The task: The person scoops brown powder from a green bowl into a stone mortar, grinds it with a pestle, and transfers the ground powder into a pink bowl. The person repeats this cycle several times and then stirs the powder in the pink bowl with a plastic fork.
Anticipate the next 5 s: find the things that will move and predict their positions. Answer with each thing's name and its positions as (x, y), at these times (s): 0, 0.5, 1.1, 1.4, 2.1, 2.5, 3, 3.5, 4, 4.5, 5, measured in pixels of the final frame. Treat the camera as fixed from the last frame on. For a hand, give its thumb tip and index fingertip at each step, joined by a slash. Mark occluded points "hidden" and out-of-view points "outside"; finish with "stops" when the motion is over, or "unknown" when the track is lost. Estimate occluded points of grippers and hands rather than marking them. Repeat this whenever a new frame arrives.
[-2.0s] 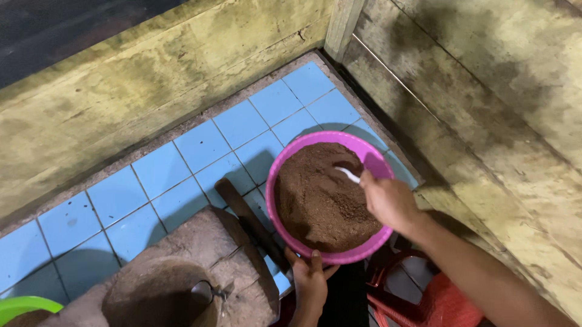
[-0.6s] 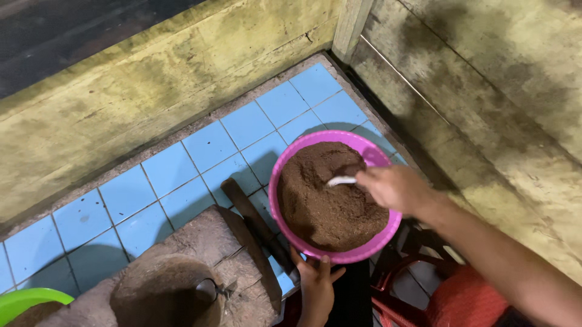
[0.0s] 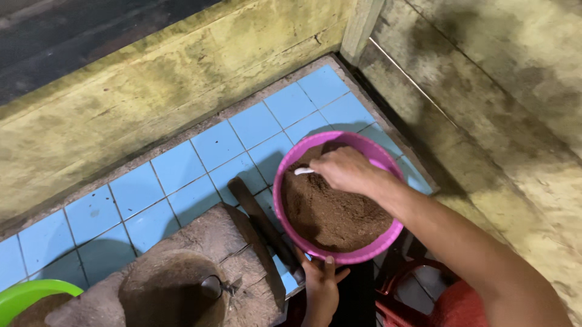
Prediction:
white plastic fork: (306, 171) (338, 195) (290, 187) (312, 203) (306, 216) (340, 205) (344, 217) (341, 205) (325, 204) (370, 232) (343, 207)
right hand: (326, 166)/(323, 175) (367, 202)/(354, 195) (310, 187)/(298, 185) (341, 210)/(331, 209) (328, 226)/(322, 220) (375, 214)/(357, 209) (374, 218)/(367, 217) (359, 209)/(361, 210) (355, 208)/(343, 197) (390, 236)/(401, 238) (365, 209)/(369, 210)

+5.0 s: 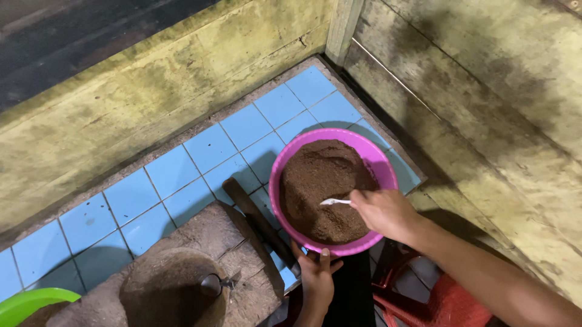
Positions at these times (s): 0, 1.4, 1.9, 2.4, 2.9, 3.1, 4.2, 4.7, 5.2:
white plastic fork: (336, 202) (352, 176) (337, 164) (357, 184) (340, 205) (353, 204) (367, 211) (371, 169) (367, 156)
right hand: (357, 203)/(360, 203) (376, 184)/(374, 187) (355, 169)/(354, 168) (382, 205)/(379, 205) (369, 222)/(361, 216) (374, 216)/(375, 219) (389, 213)/(394, 219) (389, 173)/(392, 174) (377, 167)/(382, 170)

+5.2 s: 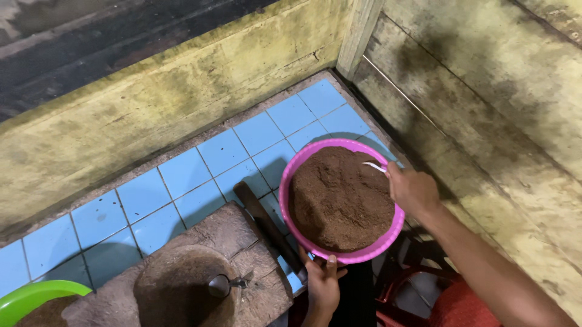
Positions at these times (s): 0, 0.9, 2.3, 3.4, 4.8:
white plastic fork: (376, 166) (323, 186) (305, 194) (333, 191) (355, 232)
right hand: (385, 178)/(390, 181) (348, 192)/(344, 196) (325, 207)/(323, 200) (356, 194)/(354, 199) (376, 233)/(378, 237)

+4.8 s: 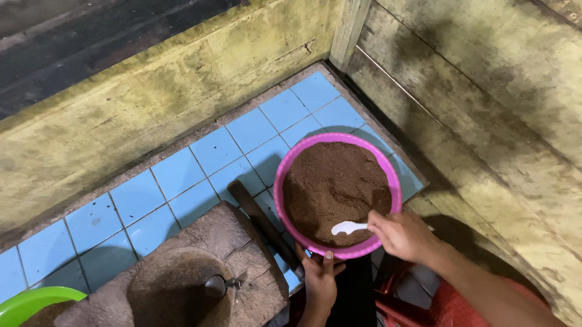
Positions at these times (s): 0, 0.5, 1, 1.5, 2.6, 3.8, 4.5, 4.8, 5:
white plastic fork: (351, 227) (347, 190) (370, 222) (352, 189) (366, 236) (361, 221) (368, 211) (380, 214) (369, 201)
right hand: (372, 227)/(374, 231) (368, 194)/(364, 190) (390, 225)/(398, 228) (367, 190)/(374, 196) (384, 235)/(390, 240) (384, 219)/(391, 229) (393, 211)/(394, 217) (411, 213)/(399, 215) (386, 205)/(395, 211)

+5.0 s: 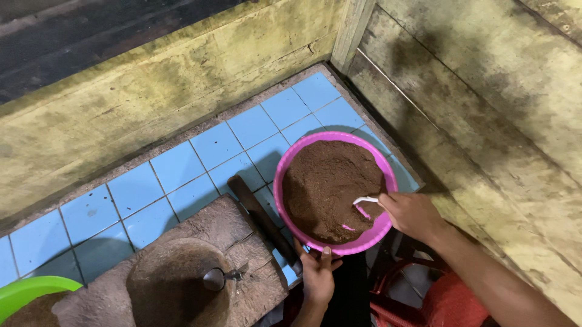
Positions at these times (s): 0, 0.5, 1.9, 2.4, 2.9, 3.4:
white plastic fork: (366, 200) (385, 169) (338, 163) (366, 167) (371, 185) (368, 154)
right hand: (383, 204)/(392, 210) (405, 176)/(405, 175) (368, 178)/(357, 169) (386, 185)/(386, 176) (392, 206)/(390, 200) (384, 169)/(379, 155)

